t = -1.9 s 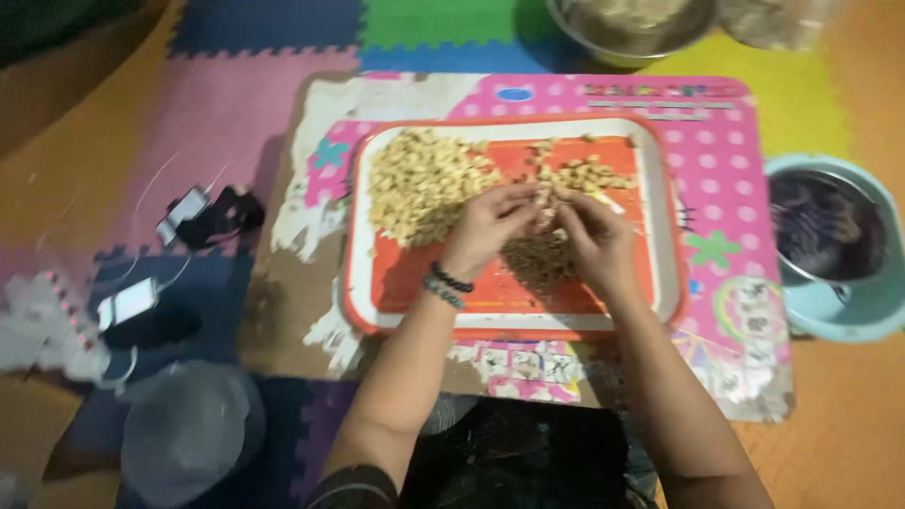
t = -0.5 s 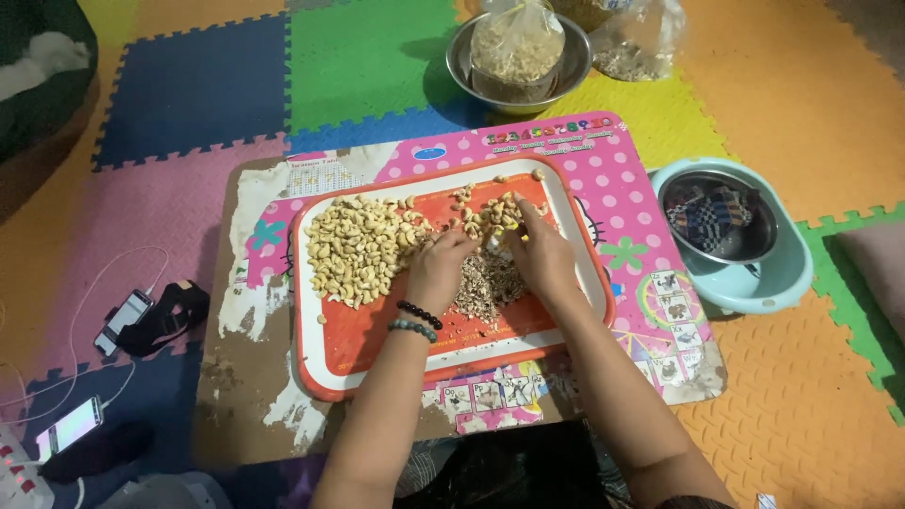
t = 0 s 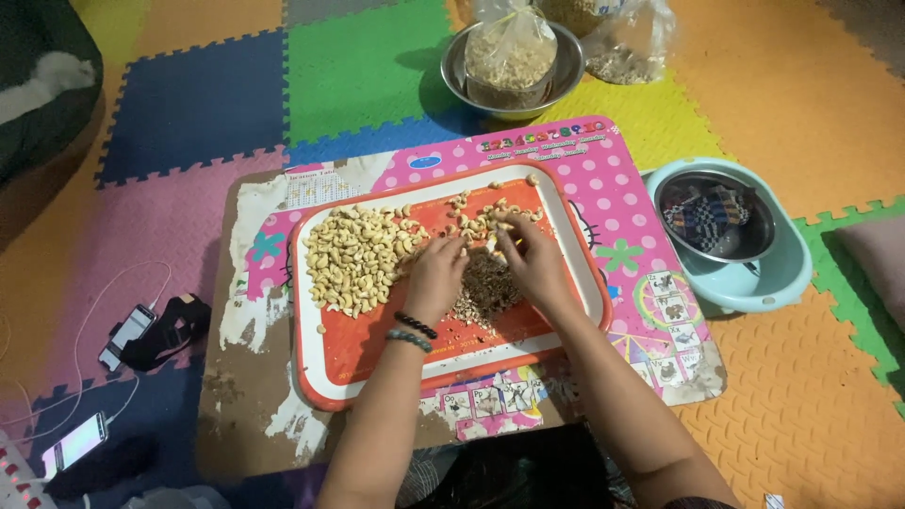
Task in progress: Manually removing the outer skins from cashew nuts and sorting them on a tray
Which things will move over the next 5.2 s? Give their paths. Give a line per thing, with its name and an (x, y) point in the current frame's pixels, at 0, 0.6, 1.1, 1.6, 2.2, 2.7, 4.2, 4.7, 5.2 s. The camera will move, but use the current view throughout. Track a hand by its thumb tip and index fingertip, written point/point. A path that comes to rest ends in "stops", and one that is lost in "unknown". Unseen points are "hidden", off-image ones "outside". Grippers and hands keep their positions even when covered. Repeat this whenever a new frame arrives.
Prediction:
small dark peeling knife: hidden hidden hidden hidden hidden hidden hidden (579, 279) (500, 250)
cashew nut: (502, 226) (468, 241) (467, 237) (468, 234) (466, 235) (464, 234) (455, 239) (393, 224) hidden
left hand: (468, 260)/(465, 242) (465, 252)/(459, 240) (464, 248)/(457, 241) (467, 247)/(461, 244) (462, 240)/(456, 240) (457, 237)/(451, 240) (448, 235)/(452, 238) (404, 231)/(390, 215) (474, 262)/(472, 242)
right hand: (498, 233)/(496, 213) (471, 255)/(466, 240) (472, 253)/(469, 237) (472, 248)/(468, 238) (471, 251)/(468, 240) (471, 250)/(468, 234) (469, 249)/(467, 234) (510, 242)/(514, 206) (471, 256)/(484, 205)

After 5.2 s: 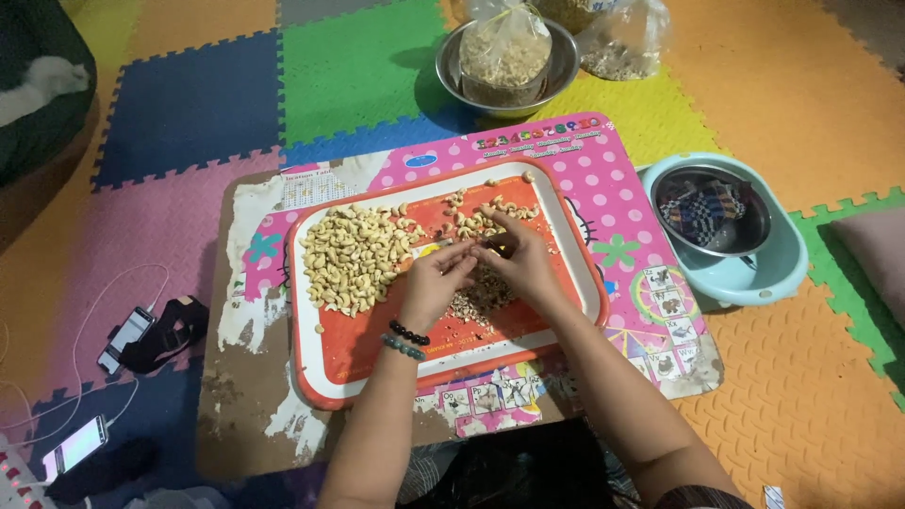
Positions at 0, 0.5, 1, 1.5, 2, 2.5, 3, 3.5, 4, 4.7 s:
small dark peeling knife: (498, 247) hidden hidden hidden (556, 275) hidden hidden hidden hidden (485, 245)
cashew nut: (474, 245) (462, 233) (463, 236) (462, 233) (462, 234) (461, 234) (462, 233) (461, 239) (426, 230) hidden
left hand: (472, 260)/(470, 240) (458, 250)/(452, 232) (457, 245)/(455, 235) (460, 247)/(454, 237) (462, 251)/(455, 239) (451, 244)/(455, 237) (454, 245)/(454, 235) (451, 242)/(458, 240) (420, 231)/(429, 232) (456, 254)/(462, 232)
right hand: (469, 253)/(481, 202) (468, 250)/(464, 232) (472, 256)/(465, 237) (475, 248)/(473, 236) (474, 246)/(464, 238) (469, 251)/(464, 232) (475, 244)/(470, 229) (474, 244)/(472, 231) (505, 216)/(499, 200) (467, 255)/(473, 211)

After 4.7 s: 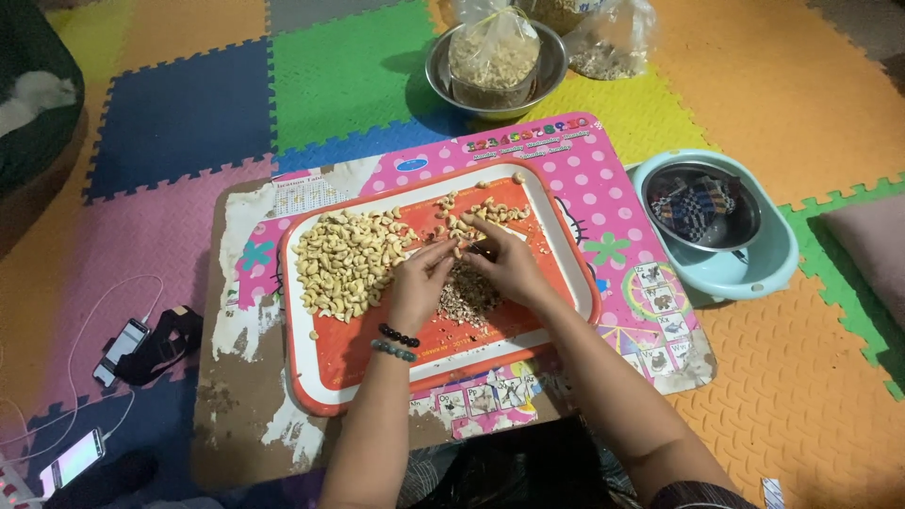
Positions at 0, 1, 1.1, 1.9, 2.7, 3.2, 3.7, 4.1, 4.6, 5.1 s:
cashew nut: (458, 246) (455, 237) (453, 239) (453, 239) (452, 241) (454, 243) (451, 241) (450, 241) (445, 244) (369, 231)
left hand: (450, 260)/(455, 238) (449, 250)/(443, 243) (450, 250)/(445, 242) (447, 253)/(442, 246) (448, 254)/(443, 247) (450, 257)/(446, 249) (445, 249)/(442, 240) (445, 249)/(443, 242) (437, 246)/(440, 236) (369, 234)/(365, 223)
right hand: (461, 261)/(465, 217) (462, 249)/(458, 238) (465, 247)/(460, 237) (462, 254)/(459, 240) (458, 254)/(455, 240) (462, 251)/(459, 239) (459, 254)/(455, 235) (464, 250)/(461, 237) (460, 254)/(457, 239) (514, 221)/(521, 183)

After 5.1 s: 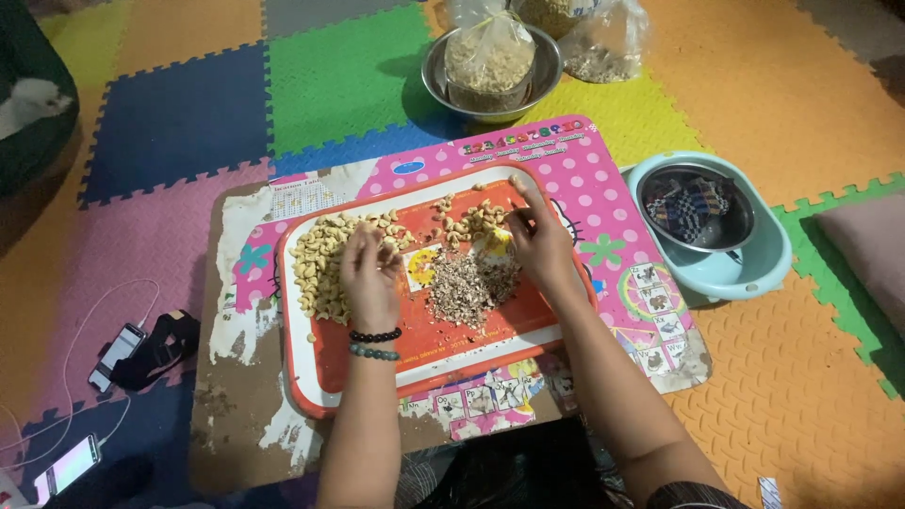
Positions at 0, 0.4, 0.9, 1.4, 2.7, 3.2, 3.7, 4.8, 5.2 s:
small dark peeling knife: hidden (561, 270) (478, 248) hidden (476, 251) (472, 250) (471, 253) hidden hidden
left hand: (367, 233)/(363, 223) (417, 244)/(408, 231) (447, 251)/(451, 242) (442, 247)/(448, 243) (455, 257)/(456, 251) (443, 247)/(445, 243) (453, 254)/(452, 252) (434, 248)/(432, 237) (444, 250)/(439, 236)
right hand: (512, 219)/(519, 181) (490, 247)/(487, 216) (455, 261)/(471, 206) (456, 258)/(464, 220) (454, 262)/(464, 209) (449, 263)/(467, 202) (451, 266)/(463, 213) (456, 255)/(452, 235) (452, 257)/(448, 230)

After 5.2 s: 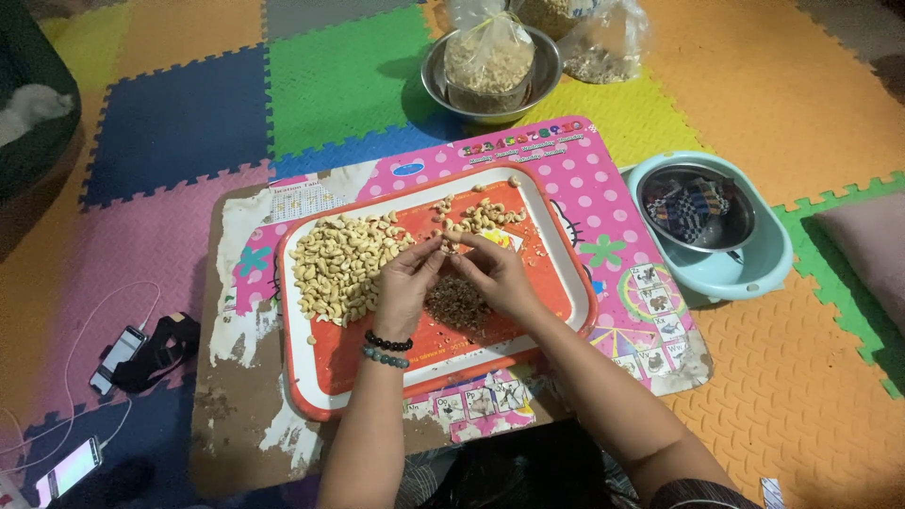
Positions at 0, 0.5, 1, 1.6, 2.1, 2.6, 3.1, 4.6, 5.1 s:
right hand: (451, 258)/(447, 231) (452, 262)/(449, 240) (455, 259)/(452, 246) (451, 262)/(448, 242) (453, 264)/(450, 242) (454, 262)/(454, 259) (457, 263)/(453, 249) (453, 259)/(445, 232) (451, 259)/(449, 241)

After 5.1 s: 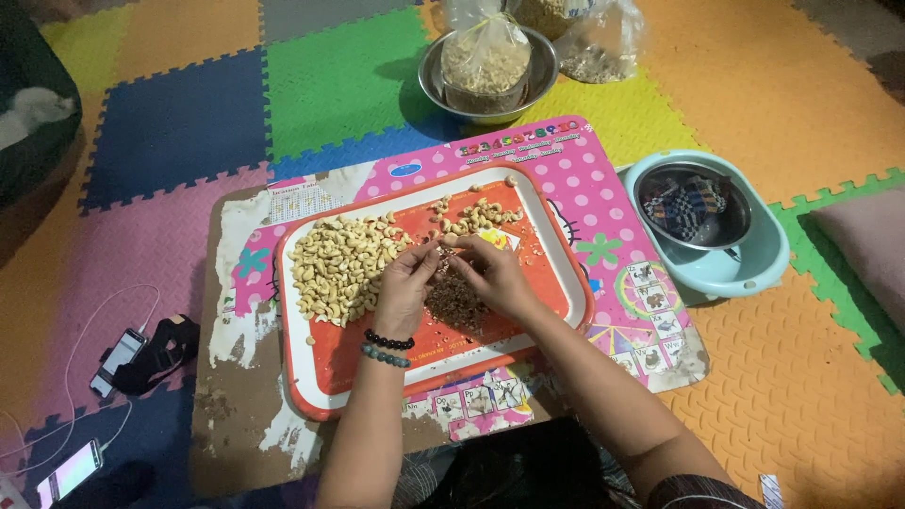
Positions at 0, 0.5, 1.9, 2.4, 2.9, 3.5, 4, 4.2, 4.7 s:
right hand: (450, 259)/(448, 240) (455, 257)/(451, 248) (452, 258)/(447, 244) (452, 255)/(450, 244) (458, 253)/(455, 242) (459, 252)/(455, 243) (457, 260)/(454, 247) (454, 258)/(453, 243) (491, 226)/(488, 205)

